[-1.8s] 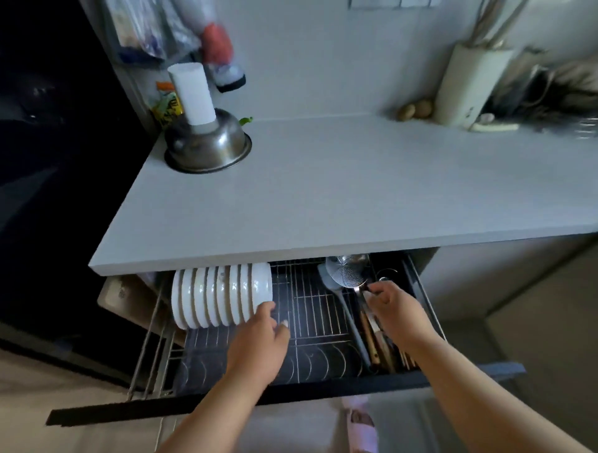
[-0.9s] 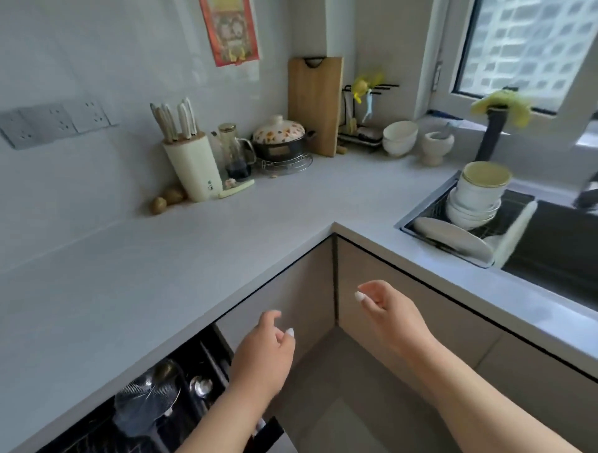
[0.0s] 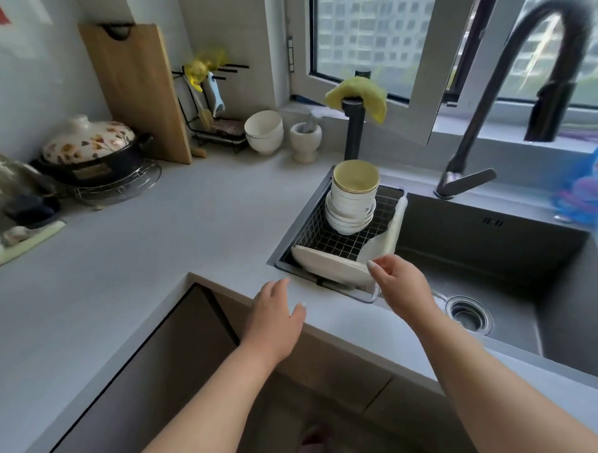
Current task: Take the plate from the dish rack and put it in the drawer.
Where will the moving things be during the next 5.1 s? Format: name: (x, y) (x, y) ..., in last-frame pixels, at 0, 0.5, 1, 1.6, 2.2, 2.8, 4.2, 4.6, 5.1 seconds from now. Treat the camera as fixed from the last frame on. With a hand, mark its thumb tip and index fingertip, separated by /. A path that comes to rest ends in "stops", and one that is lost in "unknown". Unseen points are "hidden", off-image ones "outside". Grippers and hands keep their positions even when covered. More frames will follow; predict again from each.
white plate: (335, 260) (327, 251) (326, 250) (329, 245) (301, 252) (194, 390) outside outside outside
left hand: (302, 296)/(287, 271) (311, 270)/(295, 241) (306, 272)/(293, 243) (306, 271)/(290, 243) (266, 234)/(291, 242) (85, 449)/(119, 429) unknown
right hand: (369, 259)/(369, 264) (338, 259)/(340, 261) (338, 258)/(341, 262) (342, 233)/(344, 239) (324, 246)/(326, 251) (248, 344)/(259, 307) unknown

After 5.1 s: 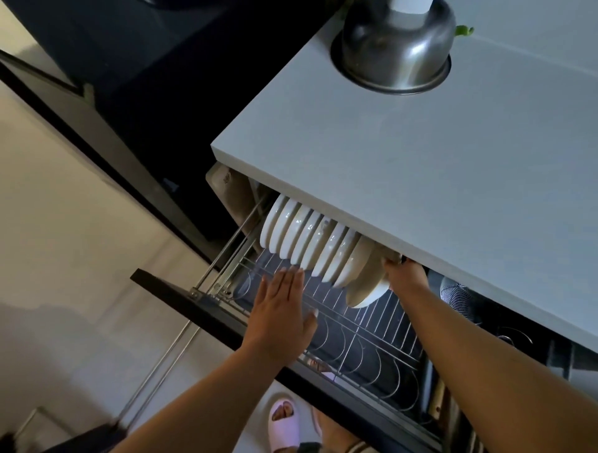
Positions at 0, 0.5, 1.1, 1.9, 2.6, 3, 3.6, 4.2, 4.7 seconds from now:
white plate: (372, 278) (363, 274) (366, 268) (366, 262) stops
left hand: (318, 303)/(299, 261) (316, 303)/(298, 260) (313, 302)/(297, 263) (491, 380)/(490, 326) outside outside outside outside unknown
right hand: (387, 261)/(386, 270) (373, 247)/(376, 254) (369, 259)/(388, 254) outside unknown

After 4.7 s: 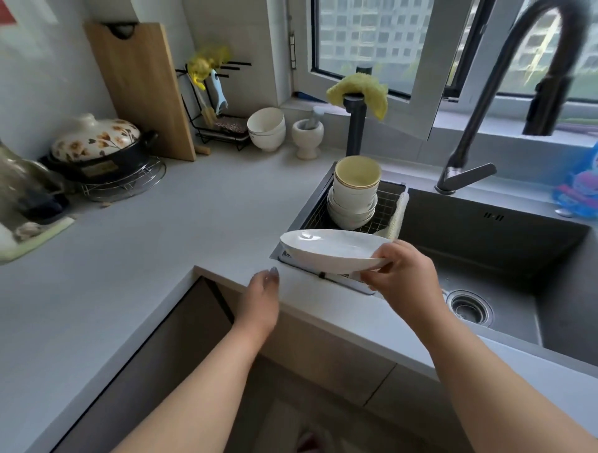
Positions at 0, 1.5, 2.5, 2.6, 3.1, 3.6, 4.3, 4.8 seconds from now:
white plate: (336, 250) outside outside outside outside outside outside outside
right hand: (355, 276)/(373, 272) outside outside outside outside outside outside outside

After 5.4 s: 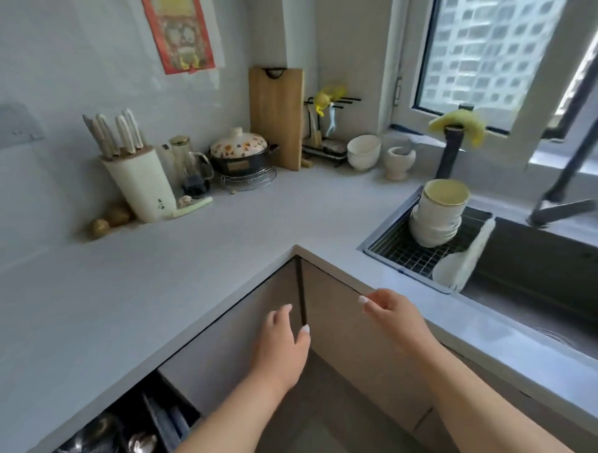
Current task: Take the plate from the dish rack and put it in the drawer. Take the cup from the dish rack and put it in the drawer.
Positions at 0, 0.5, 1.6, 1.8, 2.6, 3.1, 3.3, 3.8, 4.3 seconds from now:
yellow cup with bear print: (446, 194) (446, 194) (439, 189) (441, 185) (401, 198) (335, 255) (301, 288) outside outside
left hand: (305, 321)/(290, 299) (393, 277)/(374, 252) (400, 233)/(382, 216) (400, 234)/(383, 216) (383, 196)/(391, 201) (307, 261)/(319, 264) (268, 296)/(278, 298) outside outside
right hand: (360, 294)/(361, 300) (465, 274)/(461, 283) (423, 198)/(454, 175) (426, 195)/(458, 172) (395, 214)/(404, 182) (353, 243)/(338, 255) (315, 274)/(307, 284) (138, 407)/(138, 421) outside

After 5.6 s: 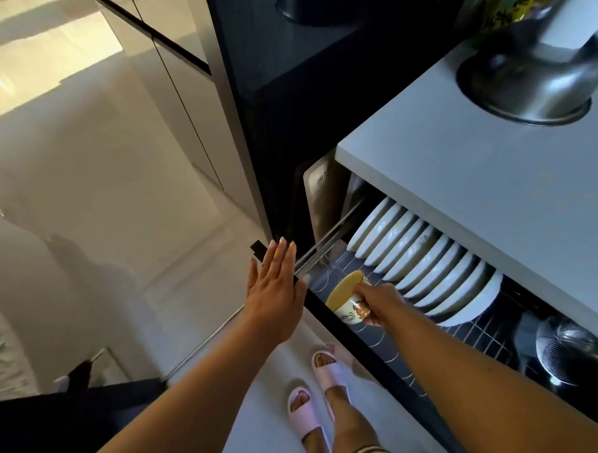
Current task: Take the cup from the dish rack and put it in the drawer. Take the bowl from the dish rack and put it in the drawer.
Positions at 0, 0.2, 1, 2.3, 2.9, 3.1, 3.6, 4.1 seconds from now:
yellow cup with bear print: (349, 298) (341, 293) (325, 285) (333, 286) stops
left hand: (304, 271)/(290, 239) (299, 261)/(288, 228) (302, 255)/(293, 242) outside unknown
right hand: (351, 288)/(361, 294) (339, 281)/(356, 288) (321, 268)/(353, 276) outside unknown

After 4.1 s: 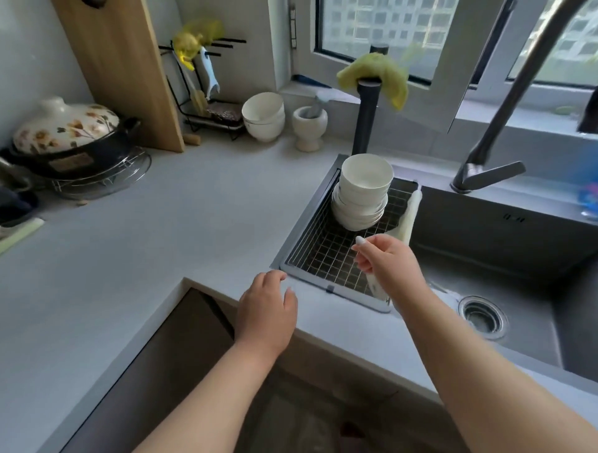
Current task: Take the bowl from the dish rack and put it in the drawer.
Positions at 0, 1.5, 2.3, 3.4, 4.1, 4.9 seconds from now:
white bowl: (365, 178) (252, 238) outside hidden hidden hidden
left hand: (289, 283)/(283, 269) (206, 279)/(222, 277) outside unknown
right hand: (357, 237)/(353, 250) (261, 279)/(279, 261) outside unknown

